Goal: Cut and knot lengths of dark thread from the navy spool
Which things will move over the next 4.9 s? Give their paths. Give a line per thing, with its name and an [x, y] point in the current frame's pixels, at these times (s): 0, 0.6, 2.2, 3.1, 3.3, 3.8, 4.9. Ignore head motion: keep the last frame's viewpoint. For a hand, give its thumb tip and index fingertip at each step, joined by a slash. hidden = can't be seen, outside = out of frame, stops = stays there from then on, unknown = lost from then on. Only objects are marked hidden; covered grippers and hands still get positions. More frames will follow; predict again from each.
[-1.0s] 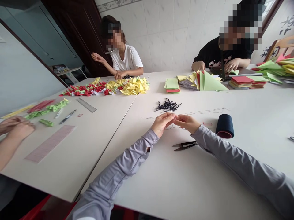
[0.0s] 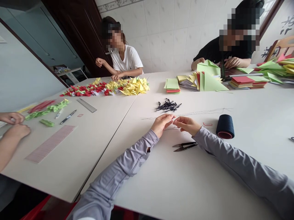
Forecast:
navy thread spool: [225, 126] [225, 126] [225, 126] [225, 126] [225, 126] [222, 126] [257, 131]
length of dark thread: [175, 121] [174, 118] [185, 113] hidden hidden hidden hidden
length of dark thread: hidden hidden [177, 128] [184, 129] [187, 129] [188, 130] [167, 129]
left hand: [173, 115]/[174, 117] [169, 114]/[167, 118] [142, 112]/[146, 115] [180, 118]/[180, 123] [187, 119]/[185, 124] [190, 115]/[186, 118] [124, 117]/[120, 117]
right hand: [172, 122]/[176, 125] [177, 120]/[181, 122] [226, 105]/[227, 106] [189, 122]/[189, 123] [190, 120]/[190, 121] [209, 123]/[207, 120] [247, 124]/[245, 120]

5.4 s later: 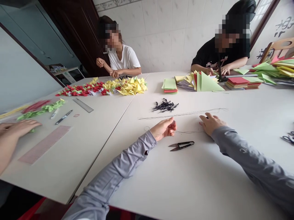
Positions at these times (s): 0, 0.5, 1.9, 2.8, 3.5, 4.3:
length of dark thread: [181, 132] [178, 128] [180, 129] [180, 130] [180, 130] [174, 130]
left hand: [176, 116]/[174, 125] [179, 123]/[178, 127] [183, 124]/[180, 129] [182, 123]/[180, 129] [182, 123]/[181, 129] [175, 112]/[176, 117]
right hand: [203, 121]/[199, 120] [181, 122]/[179, 124] [180, 119]/[182, 123] [180, 121]/[180, 123] [180, 121]/[180, 124] [184, 117]/[184, 118]

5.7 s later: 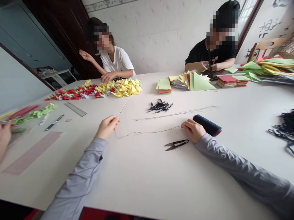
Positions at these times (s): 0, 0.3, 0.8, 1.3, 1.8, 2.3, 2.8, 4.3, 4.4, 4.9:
navy thread spool: [208, 125] [208, 125] [208, 125] [208, 125] [205, 119] [207, 122] [216, 119] [210, 121] stops
length of dark thread: [147, 132] [168, 129] [155, 127] [155, 125] [172, 126] [171, 127] stops
left hand: [121, 118]/[120, 122] [176, 115]/[174, 120] [182, 122]/[181, 128] [180, 123]/[177, 128] [166, 125]/[163, 130] [165, 126]/[163, 131] [162, 126]/[160, 131] [167, 126]/[166, 131] stops
right hand: [184, 125]/[182, 129] [184, 126]/[182, 128] [186, 123]/[183, 127] [189, 122]/[187, 124] [198, 120]/[194, 114] [199, 122]/[197, 113] [211, 118]/[212, 111] [180, 124]/[177, 126] [183, 124]/[178, 121] [176, 145]/[176, 142]

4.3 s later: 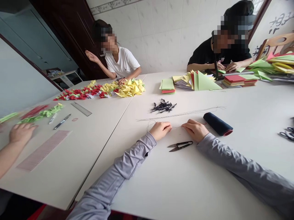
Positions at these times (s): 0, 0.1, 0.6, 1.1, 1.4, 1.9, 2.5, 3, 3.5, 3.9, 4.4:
black thread snips: [181, 145] [181, 145] [181, 145] [186, 132] [181, 132] [186, 130] [185, 129] [186, 128] [180, 143] stops
length of dark thread: [175, 127] [175, 128] [174, 127] [174, 127] [172, 127] [173, 127] [173, 127] [172, 127] [171, 128] [169, 129] [168, 134]
left hand: [171, 127]/[170, 132] [171, 127]/[170, 132] [171, 127]/[168, 131] [171, 127]/[168, 131] [171, 127]/[168, 131] [171, 128]/[167, 132] [170, 128]/[167, 132] [170, 127]/[167, 131] [170, 125]/[169, 130] [171, 124]/[170, 129] [163, 114]/[162, 116]
right hand: [185, 126]/[181, 127] [188, 125]/[183, 122] [180, 147]/[180, 143] [186, 133]/[184, 129] [180, 134]/[178, 126] [186, 133]/[186, 126] [186, 133]/[184, 126] [186, 132]/[185, 126] [183, 140]/[177, 141] [179, 125]/[172, 122] [186, 124]/[184, 128]

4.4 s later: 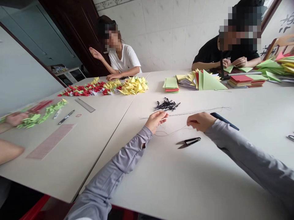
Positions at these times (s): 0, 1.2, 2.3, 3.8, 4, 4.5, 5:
navy thread spool: [225, 121] [225, 121] [225, 121] [225, 121] [216, 123] [220, 123] [235, 122]
length of dark thread: [172, 132] [175, 124] [180, 114] hidden hidden hidden hidden
length of dark thread: hidden [185, 129] [185, 129] [193, 129] [191, 130] [176, 124] [182, 131]
left hand: [168, 112]/[167, 114] [150, 108]/[149, 114] [134, 114]/[138, 115] [196, 125]/[194, 127] [193, 122]/[190, 124] [152, 115]/[150, 116] [142, 114]/[140, 116]
right hand: [191, 123]/[189, 127] [202, 114]/[201, 119] [220, 108]/[220, 107] [199, 122]/[199, 123] [208, 124]/[202, 122] [214, 126]/[208, 118] [229, 126]/[224, 114]

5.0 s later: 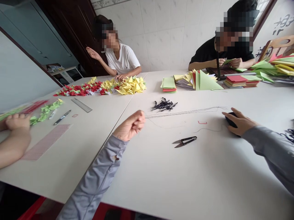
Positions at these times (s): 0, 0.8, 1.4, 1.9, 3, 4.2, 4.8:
length of dark thread: [184, 129] [177, 129] [176, 127] [181, 125] [183, 121] [185, 125] [186, 124]
left hand: [142, 113]/[140, 115] [178, 115]/[176, 119] [179, 115]/[176, 120] [178, 117]/[175, 124] [184, 117]/[182, 123] [185, 121]/[182, 128] [184, 122]/[182, 128]
right hand: [227, 125]/[222, 113] [180, 119]/[178, 120] [182, 115]/[179, 114] [185, 113]/[189, 117] [180, 125]/[182, 128] [184, 120]/[184, 122] [182, 120]/[184, 122]

